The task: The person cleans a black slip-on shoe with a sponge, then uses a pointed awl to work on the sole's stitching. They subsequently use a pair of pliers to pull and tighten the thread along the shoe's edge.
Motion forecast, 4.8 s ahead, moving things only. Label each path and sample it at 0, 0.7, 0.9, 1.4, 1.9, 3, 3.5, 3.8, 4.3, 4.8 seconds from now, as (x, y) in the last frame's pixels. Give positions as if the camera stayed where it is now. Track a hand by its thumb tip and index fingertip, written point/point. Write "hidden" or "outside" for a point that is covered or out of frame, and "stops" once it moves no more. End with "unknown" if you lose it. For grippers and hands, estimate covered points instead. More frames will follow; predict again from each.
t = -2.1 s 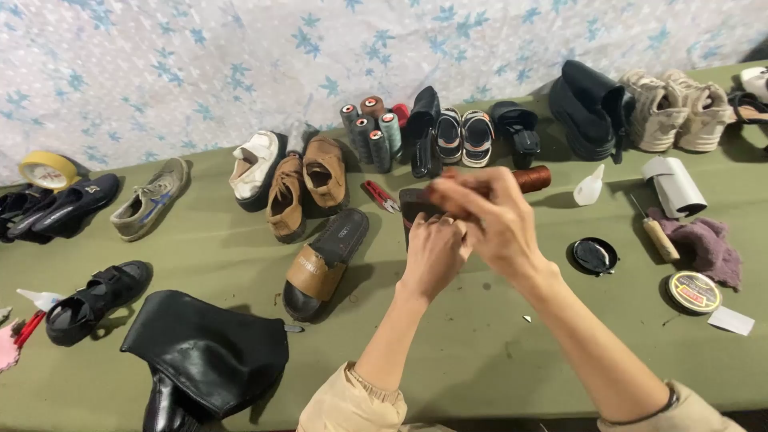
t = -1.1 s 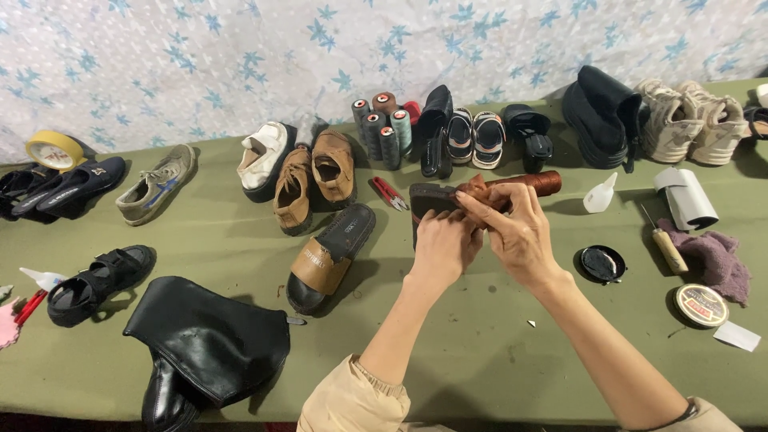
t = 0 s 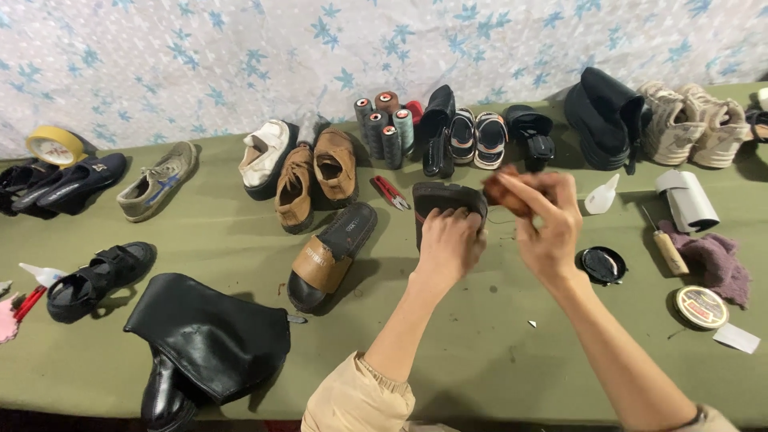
black slide sandal with red trim: (446, 204) (434, 204) (432, 203) (435, 203) (416, 215) (454, 239) (452, 238) (445, 233) (416, 232) (425, 231)
brown sponge: (504, 191) (472, 184) (474, 190) (486, 215) (470, 245) (519, 231) (479, 200) (465, 241) (452, 282) (444, 237)
left hand: (479, 231)/(470, 236) (482, 231)/(472, 238) (482, 231)/(470, 234) (471, 231)/(464, 233) (447, 229)/(433, 235) (385, 246)/(420, 239) (402, 246)/(432, 246) (399, 248)/(427, 241) (391, 254)/(404, 241) (398, 253)/(417, 239)
right hand: (521, 195)/(506, 177) (492, 206)/(456, 195) (494, 206)/(466, 196) (500, 226)/(479, 207) (477, 258)/(464, 239) (521, 248)/(525, 232) (484, 220)/(470, 203) (471, 261)/(458, 240) (470, 302)/(450, 275) (453, 256)/(441, 232)

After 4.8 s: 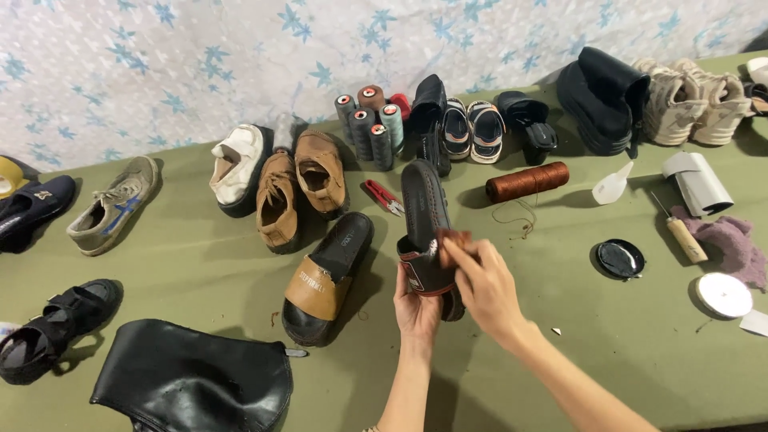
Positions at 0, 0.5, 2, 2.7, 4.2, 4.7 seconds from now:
black slide sandal with red trim: (427, 238) (437, 244) (444, 247) (445, 246) (440, 246) (437, 246)
brown sponge: (454, 246) (566, 263) (461, 221) (468, 186) (462, 254) (464, 283)
right hand: (464, 266)/(450, 241) (583, 289)/(561, 269) (482, 235)/(462, 212) (478, 202)/(463, 186) (472, 276)/(458, 252) (476, 305)/(460, 277)

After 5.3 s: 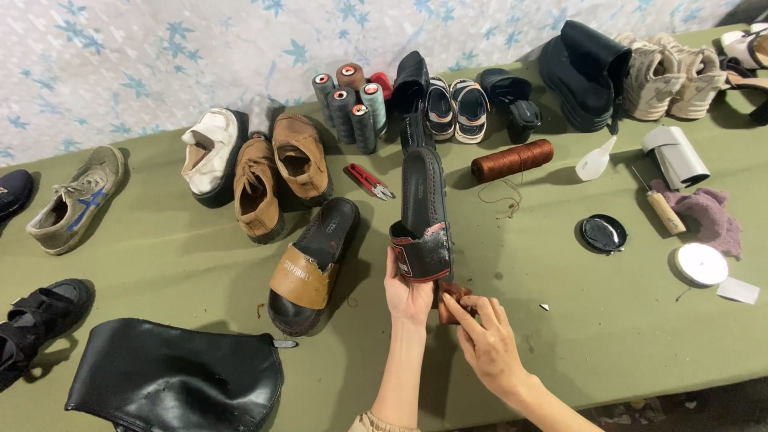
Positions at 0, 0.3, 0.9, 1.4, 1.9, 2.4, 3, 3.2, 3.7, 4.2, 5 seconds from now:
black slide sandal with red trim: (422, 226) (421, 226) (428, 227) (425, 227) (426, 226) (425, 224) (438, 225) (440, 226) (435, 218) (445, 232) (452, 234)
brown sponge: (452, 302) (455, 309) (452, 157) (446, 194) (451, 232) (470, 243) (481, 154) (490, 163) (492, 212) (604, 214) (533, 191)
left hand: (390, 247)/(410, 226) (389, 247)/(406, 227) (395, 246)/(409, 231) (394, 244)/(409, 229) (394, 243)/(410, 230) (390, 241)/(406, 241) (400, 238)/(416, 227) (400, 237)/(415, 228) (401, 245)/(423, 258) (437, 252)/(440, 255) (428, 252)/(432, 261)
right hand: (465, 319)/(449, 296) (473, 324)/(454, 303) (465, 169)/(450, 150) (456, 212)/(439, 197) (466, 248)/(449, 231) (489, 256)/(469, 237) (496, 176)/(479, 159) (503, 186)/(487, 164) (506, 232)/(496, 206) (617, 228)/(610, 210) (554, 205)/(540, 184)

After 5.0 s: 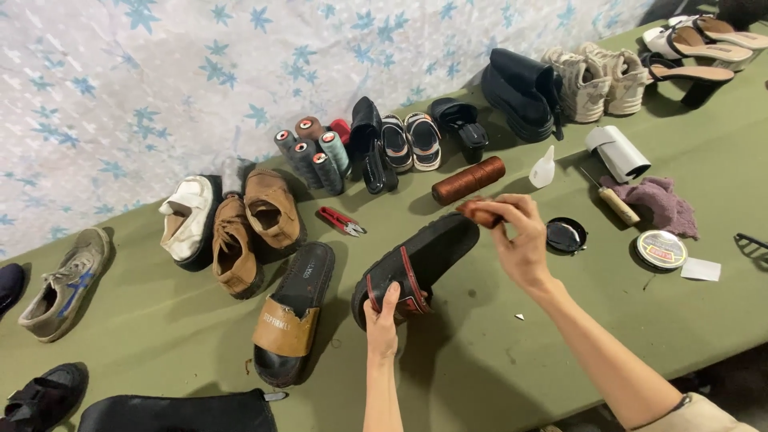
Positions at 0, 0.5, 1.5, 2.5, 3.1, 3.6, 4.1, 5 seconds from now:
black slide sandal with red trim: (415, 264) (416, 264) (411, 261) (415, 274) (408, 277) (415, 275) (413, 272) (395, 257)
brown sponge: (479, 212) (474, 214) (475, 219) (545, 220) (454, 243) (474, 239) (479, 246) (403, 213)
left hand: (394, 286)/(401, 293) (385, 284)/(406, 293) (374, 284)/(394, 293) (414, 287)/(415, 305) (416, 289)/(413, 309) (417, 292)/(421, 293) (409, 287)/(411, 286) (366, 289)/(373, 276)
right hand: (501, 221)/(482, 206) (492, 234)/(479, 214) (491, 237)/(470, 213) (558, 229)/(542, 212) (475, 254)/(452, 236) (486, 254)/(472, 230) (485, 260)/(475, 242) (422, 223)/(393, 206)

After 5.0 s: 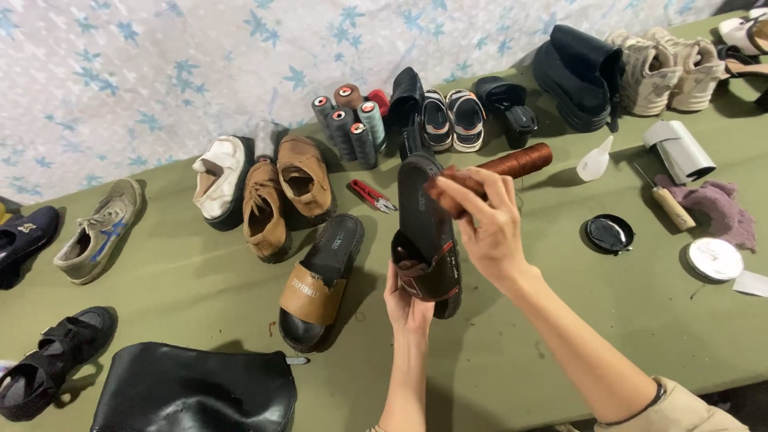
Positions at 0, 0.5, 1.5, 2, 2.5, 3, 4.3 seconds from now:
black slide sandal with red trim: (425, 236) (418, 234) (411, 236) (404, 235) (420, 236) (451, 234) (448, 253)
brown sponge: (449, 190) (445, 240) (456, 295) (445, 309) (509, 279) (422, 257) (599, 232)
left hand: (392, 265)/(401, 253) (389, 260)/(397, 252) (383, 261)/(390, 246) (378, 263)/(386, 243) (379, 260)/(404, 237) (397, 263)/(440, 243) (395, 262)/(453, 250)
right hand: (466, 203)/(441, 181) (462, 256)/(439, 236) (480, 310)/(449, 292) (467, 318)/(444, 305) (520, 284)/(510, 274) (438, 272)/(420, 258) (617, 248)/(607, 225)

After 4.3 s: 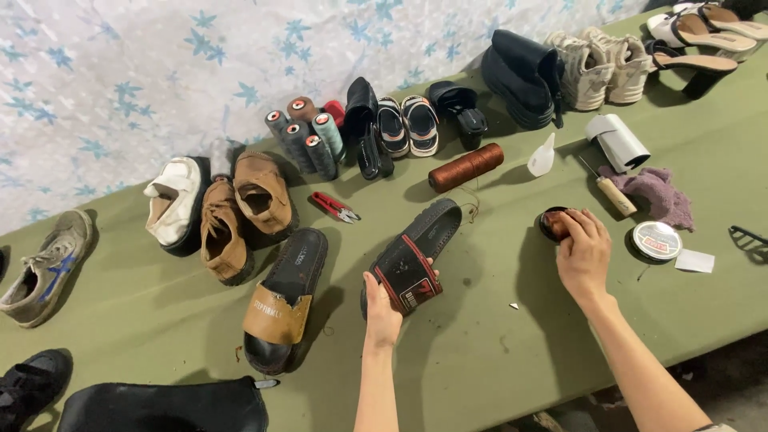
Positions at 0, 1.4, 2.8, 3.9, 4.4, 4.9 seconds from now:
brown sponge: (556, 223) (396, 262) (472, 219) (441, 228) (457, 216) (476, 204)
left hand: (359, 272)/(416, 254) (424, 292)/(429, 295) (421, 307)/(426, 286) (421, 298)/(426, 280) (417, 275)/(424, 268) (392, 275)/(399, 283)
right hand: (573, 237)/(563, 215) (421, 274)/(387, 267) (482, 229)/(464, 210) (467, 241)/(435, 226) (479, 229)/(454, 209) (482, 216)/(473, 195)

